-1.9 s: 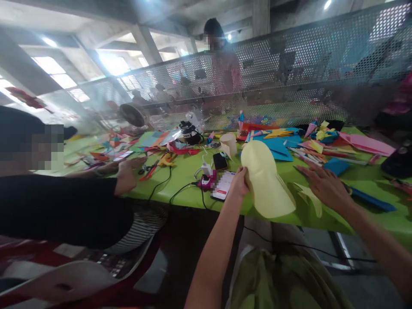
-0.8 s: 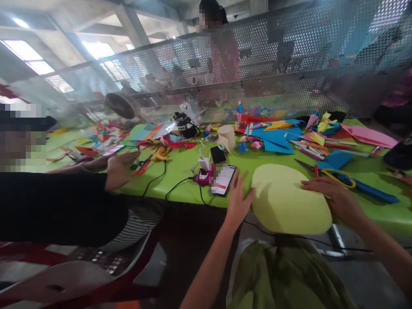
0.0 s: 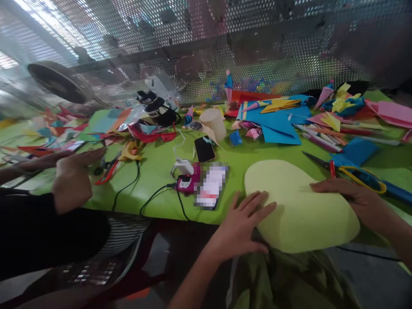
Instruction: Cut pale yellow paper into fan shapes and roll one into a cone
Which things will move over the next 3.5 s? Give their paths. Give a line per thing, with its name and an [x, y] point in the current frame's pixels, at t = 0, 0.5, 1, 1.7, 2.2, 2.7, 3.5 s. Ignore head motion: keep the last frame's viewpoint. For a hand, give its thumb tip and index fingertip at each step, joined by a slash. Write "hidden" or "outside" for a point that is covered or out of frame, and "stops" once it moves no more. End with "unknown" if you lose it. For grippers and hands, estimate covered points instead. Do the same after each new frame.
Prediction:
pale yellow paper sheet: [299, 207] [298, 209] [295, 203] [277, 176] [274, 180] [273, 180] [278, 178]
left hand: [271, 256]/[276, 205] [261, 230]/[274, 206] [256, 212]/[262, 201] [246, 194]/[247, 195] [245, 195]/[250, 186] [245, 194]/[251, 184] [278, 228]/[271, 199]
right hand: [326, 199]/[316, 191] [320, 187]/[309, 184] [310, 190]/[303, 183] [301, 182]/[301, 176] [304, 188]/[294, 178] [308, 188]/[291, 178] [282, 223]/[271, 198]

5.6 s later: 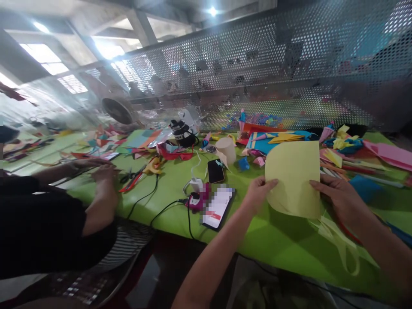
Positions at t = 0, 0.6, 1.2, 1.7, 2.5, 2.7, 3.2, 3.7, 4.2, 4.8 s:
pale yellow paper sheet: [294, 179] [293, 183] [292, 183] [291, 187] [291, 179] [289, 185] [298, 169] [292, 169] [288, 169] [287, 171]
left hand: [281, 180]/[279, 182] [277, 182]/[278, 183] [275, 184]/[265, 166] [273, 186]/[275, 176] [272, 182]/[277, 179] [274, 180]/[276, 175] [275, 181]/[286, 182] [284, 189]/[287, 197] [277, 183]/[283, 193] [283, 186]/[284, 196]
right hand: [310, 182]/[303, 178] [309, 185]/[304, 181] [308, 186]/[307, 174] [309, 187]/[307, 176] [312, 184]/[309, 182] [312, 187]/[311, 186] unknown

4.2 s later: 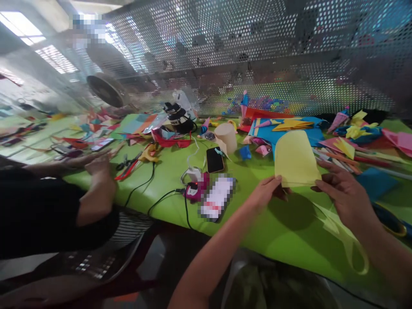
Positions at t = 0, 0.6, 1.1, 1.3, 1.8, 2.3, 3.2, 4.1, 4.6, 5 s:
pale yellow paper sheet: [296, 160] [295, 163] [292, 175] [308, 168] [298, 182] [301, 197] [304, 171] [303, 169] [297, 166] [299, 167]
left hand: [283, 176]/[288, 187] [289, 179]/[289, 190] [307, 204]/[302, 198] [298, 200]/[297, 201] [284, 179]/[281, 177] [278, 177]/[275, 177] [295, 177]/[310, 187] [317, 194]/[311, 187] [308, 190]/[303, 188] [309, 193]/[303, 195]
right hand: [316, 181]/[319, 163] [310, 187]/[312, 175] [315, 182]/[317, 180] [328, 175]/[328, 176] [320, 180]/[320, 179] [323, 183]/[323, 183] [339, 178]/[329, 173] [338, 178]/[327, 174] [333, 173]/[327, 175] [329, 175]/[329, 182]

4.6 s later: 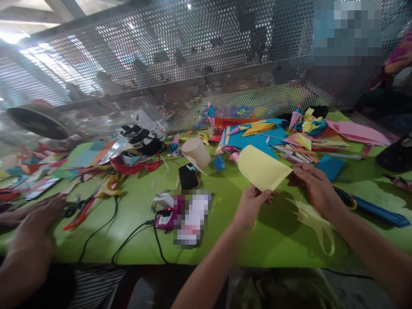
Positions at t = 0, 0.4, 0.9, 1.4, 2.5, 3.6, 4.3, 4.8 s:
pale yellow paper sheet: [263, 168] [265, 169] [270, 168] [270, 166] [275, 170] [271, 175] [280, 179] [276, 183]
left hand: [275, 190]/[272, 187] [277, 192]/[273, 195] [274, 195]/[271, 199] [265, 191]/[261, 195] [256, 181]/[260, 182] [247, 179]/[251, 187] [249, 188]/[253, 189] [247, 186]/[252, 192]
right hand: [292, 169]/[290, 171] [290, 171]/[292, 177] [282, 181]/[284, 181] [287, 177]/[291, 177] [293, 173]/[299, 152] [286, 177]/[294, 162] [268, 193]/[257, 186] [305, 174]/[293, 163]

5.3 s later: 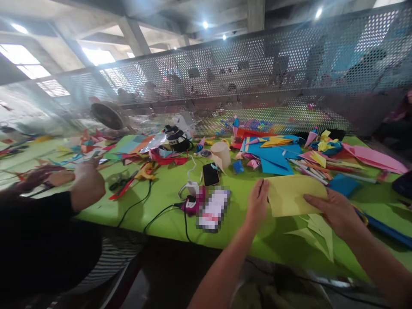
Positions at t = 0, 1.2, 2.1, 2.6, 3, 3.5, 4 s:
pale yellow paper sheet: [296, 196] [298, 197] [309, 207] [307, 201] [287, 168] [274, 175] [284, 182]
left hand: [269, 178]/[267, 191] [274, 189]/[273, 198] [282, 197]/[282, 207] [291, 193]/[286, 198] [275, 177]/[276, 179] [269, 184]/[269, 183] [277, 192]/[278, 192]
right hand: [304, 197]/[301, 190] [307, 195]/[307, 191] [299, 176]/[301, 181] [291, 171]/[290, 170] [292, 185]/[289, 178] [311, 177]/[310, 184] [306, 183]/[306, 190]

